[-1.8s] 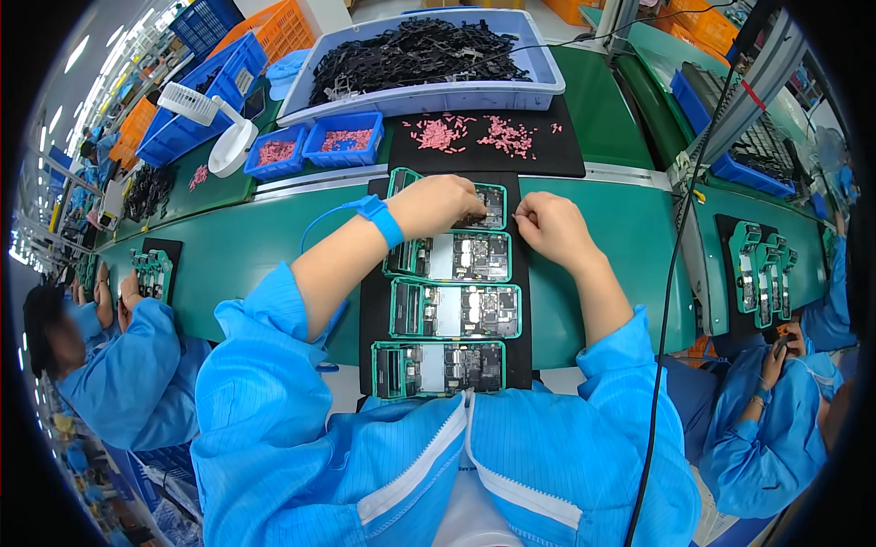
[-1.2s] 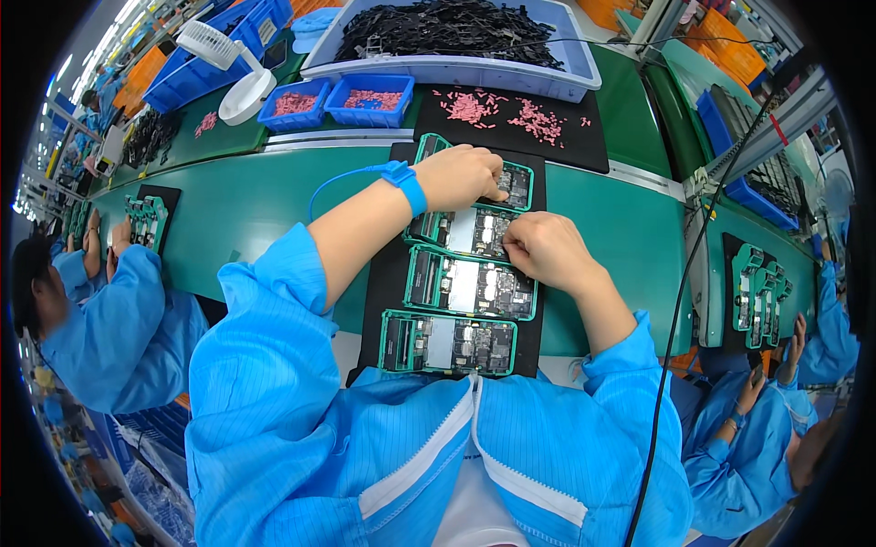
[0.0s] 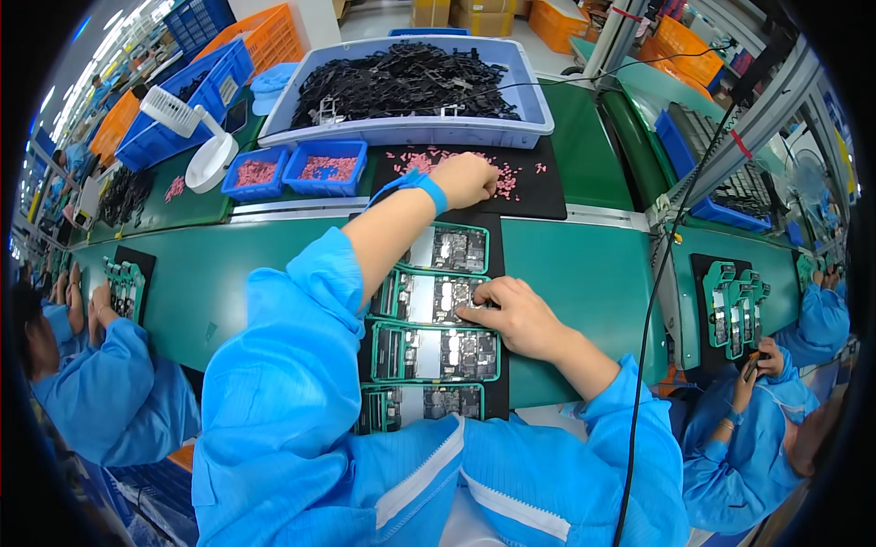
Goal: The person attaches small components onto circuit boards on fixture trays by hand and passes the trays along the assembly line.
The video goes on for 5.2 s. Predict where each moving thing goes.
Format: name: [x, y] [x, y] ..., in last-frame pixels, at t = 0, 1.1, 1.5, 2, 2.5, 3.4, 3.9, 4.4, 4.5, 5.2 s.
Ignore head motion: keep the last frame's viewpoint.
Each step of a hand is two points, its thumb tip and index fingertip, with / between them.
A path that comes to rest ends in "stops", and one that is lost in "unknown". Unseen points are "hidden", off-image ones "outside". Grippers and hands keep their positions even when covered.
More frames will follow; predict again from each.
left hand: [485, 196]/[486, 192] [474, 195]/[473, 191] [461, 226]/[460, 223] [460, 224]/[458, 224] [454, 236]/[451, 236] [487, 202]/[487, 200] [503, 196]/[501, 195] [500, 200]/[499, 197] [497, 199]/[497, 195] [473, 306]/[470, 301]
right hand: [487, 320]/[465, 311] [530, 209]/[532, 209] [506, 267]/[508, 266] [505, 264]/[507, 262] [479, 277]/[484, 276] [484, 293]/[478, 282] [523, 199]/[526, 197] [525, 243]/[528, 241] [520, 270]/[523, 267] [509, 296]/[513, 293]

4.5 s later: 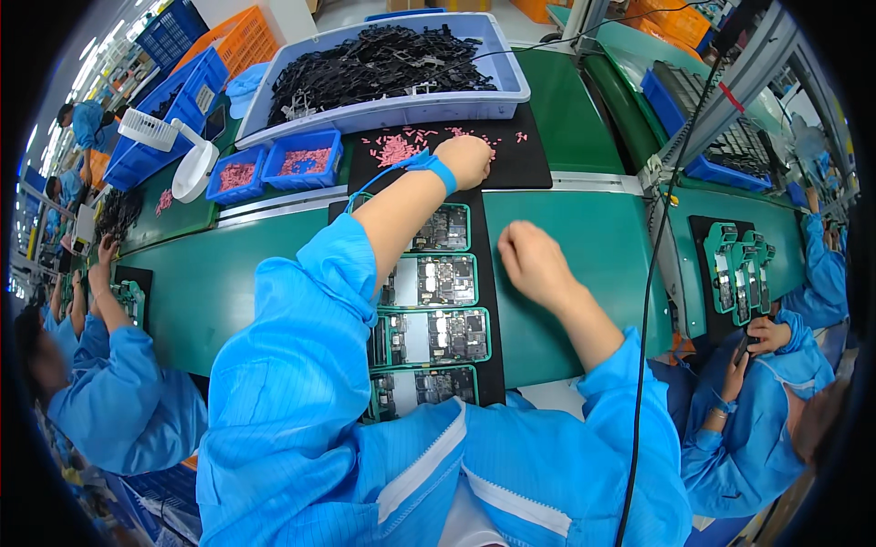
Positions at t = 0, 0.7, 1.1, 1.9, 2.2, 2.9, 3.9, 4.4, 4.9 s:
black fixture tray with four green phone housings: [426, 310] [426, 310] [426, 310] [426, 310] [426, 310] [426, 310] [449, 293] [448, 290] [617, 275]
black fixture tray with four green phone housings: [131, 299] [131, 299] [131, 299] [131, 299] [131, 299] [131, 299] [275, 273] [270, 280] [251, 270]
left hand: [479, 174]/[479, 171] [458, 287]/[455, 282] [455, 303]/[456, 299] [457, 306]/[460, 301] [452, 317]/[457, 310] [405, 320]/[419, 300] [226, 308]/[208, 292] [201, 232]/[188, 229] [184, 287]/[163, 287]
right hand: [506, 245]/[509, 242] [497, 273]/[501, 270] [501, 272]/[503, 270] [512, 317]/[516, 314] [507, 322]/[511, 320] [462, 363]/[469, 360] [506, 224]/[525, 209] [493, 226]/[505, 213] [683, 282]/[690, 280]

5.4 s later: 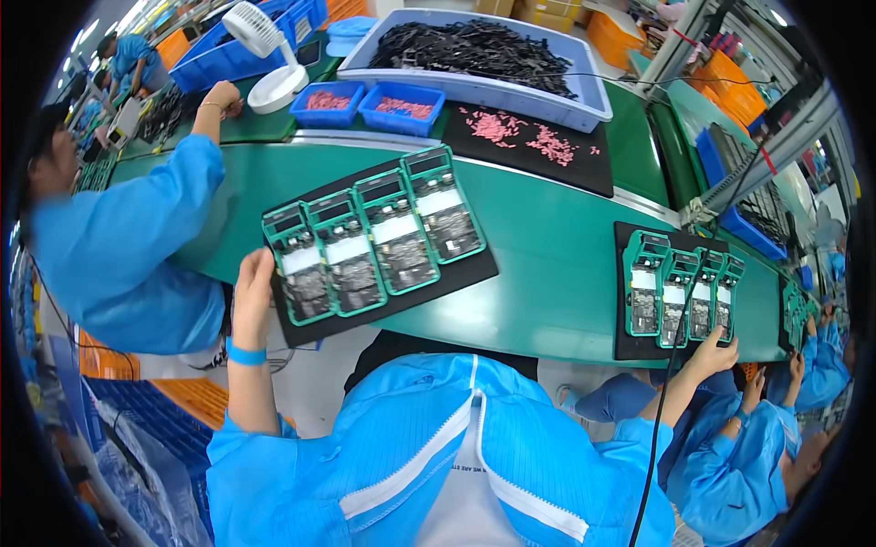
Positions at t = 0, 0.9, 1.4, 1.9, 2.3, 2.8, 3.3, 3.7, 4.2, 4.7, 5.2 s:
black fixture tray with four green phone housings: [677, 293] [749, 321] stops
black fixture tray with four green phone housings: [374, 243] [449, 264] stops
left hand: [262, 257]/[264, 254] [406, 389]/[416, 378] [307, 371]/[342, 345] [513, 152]/[514, 146] [519, 162]/[520, 157] [517, 164]/[517, 161] [494, 178]/[493, 176] [484, 174]/[484, 172] [489, 176]/[490, 175] [489, 179]/[491, 177] [488, 184]/[486, 184]
right hand: [718, 324]/[733, 334] [549, 178]/[557, 168] [528, 161]/[533, 163] [536, 171]/[538, 171] [540, 172]/[543, 172] [538, 172]/[541, 172] [537, 171]/[540, 170] [513, 206]/[515, 202] [511, 206]/[516, 204] [511, 207]/[514, 201] [508, 224]/[512, 224]

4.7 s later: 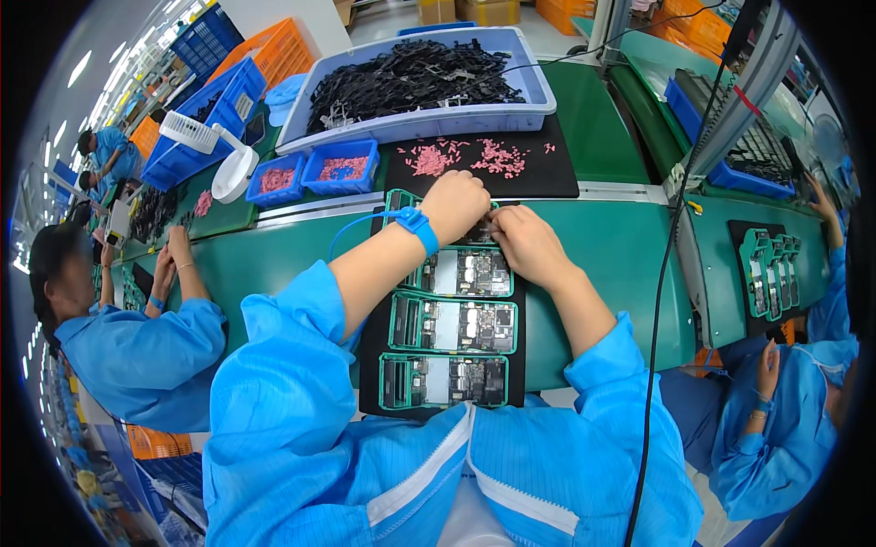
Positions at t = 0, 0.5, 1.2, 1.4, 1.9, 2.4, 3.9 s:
left hand: [468, 209]/[470, 207] [468, 215]/[466, 216] [480, 178]/[483, 175] [489, 173]/[489, 169] [484, 180]/[484, 176] [479, 244]/[478, 241] [482, 308]/[479, 305]
right hand: [495, 234]/[497, 226] [497, 251]/[500, 251] [509, 256]/[500, 248] [526, 207]/[523, 202] [522, 173]/[523, 171] [527, 283]/[531, 282] [502, 368]/[498, 358]

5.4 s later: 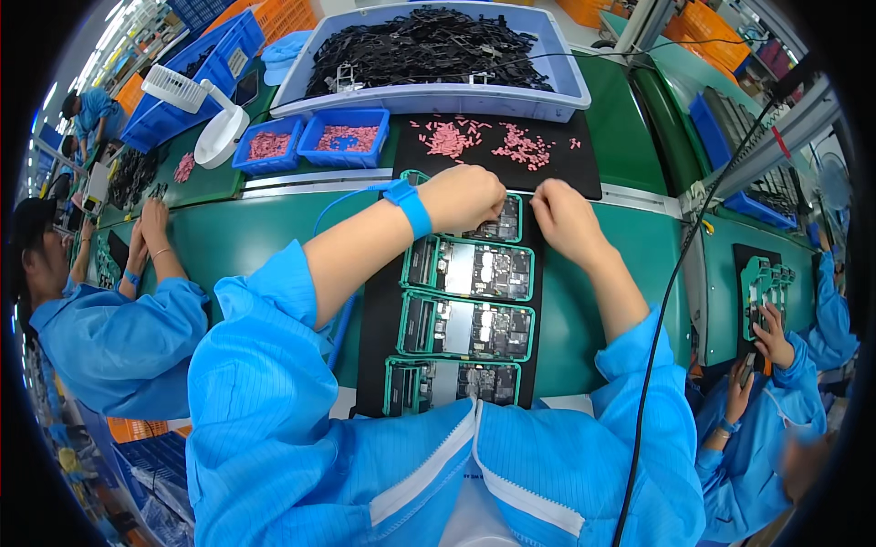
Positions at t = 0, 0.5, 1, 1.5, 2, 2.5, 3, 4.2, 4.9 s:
black fixture tray with four green phone housings: [458, 301] [458, 301] [458, 301] [458, 301] [458, 301] [458, 301] [458, 301] [575, 307] [560, 343]
left hand: [491, 214]/[488, 209] [484, 219]/[486, 218] [477, 222]/[485, 218] [480, 230]/[486, 225] [478, 223]/[492, 221] [481, 204]/[502, 199] [354, 180]/[354, 172] [324, 185]/[328, 179] [328, 187]/[328, 185]
right hand: [537, 202]/[541, 201] [540, 240]/[542, 238] [540, 237]/[542, 235] [531, 259]/[532, 258] [519, 277]/[519, 275] [533, 286]/[510, 277] [551, 215]/[558, 208] [677, 324]/[688, 329] [585, 343]/[617, 335]

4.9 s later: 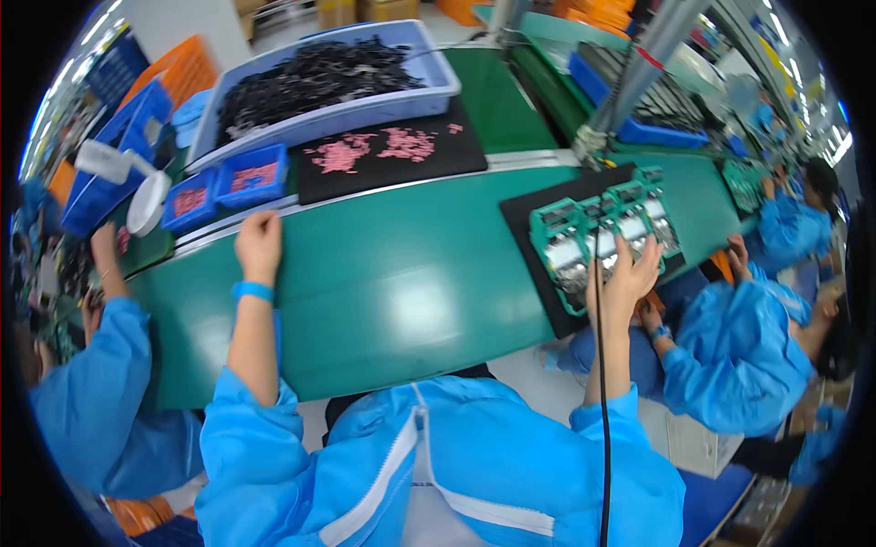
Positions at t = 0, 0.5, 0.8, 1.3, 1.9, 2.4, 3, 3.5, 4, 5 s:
black fixture tray with four green phone housings: [597, 243] [590, 214] [590, 214] [590, 214] [590, 214] [590, 214] [590, 214] hidden hidden hidden
left hand: [275, 216]/[273, 215] [423, 198]/[410, 147] [419, 210]/[405, 163] [387, 197]/[383, 178] [402, 197]/[393, 167] [396, 191]/[393, 180] [427, 165]/[424, 165] [459, 160]/[452, 157] [444, 186]/[439, 186] [447, 196]/[444, 196]
right hand: [596, 263]/[621, 239] [433, 171]/[427, 158] [431, 164]/[422, 160] [413, 169]/[399, 163] [418, 170]/[408, 167] [429, 171]/[421, 170] [451, 158]/[456, 158] [473, 125]/[479, 123] [482, 141]/[493, 145] [490, 153]/[504, 155]

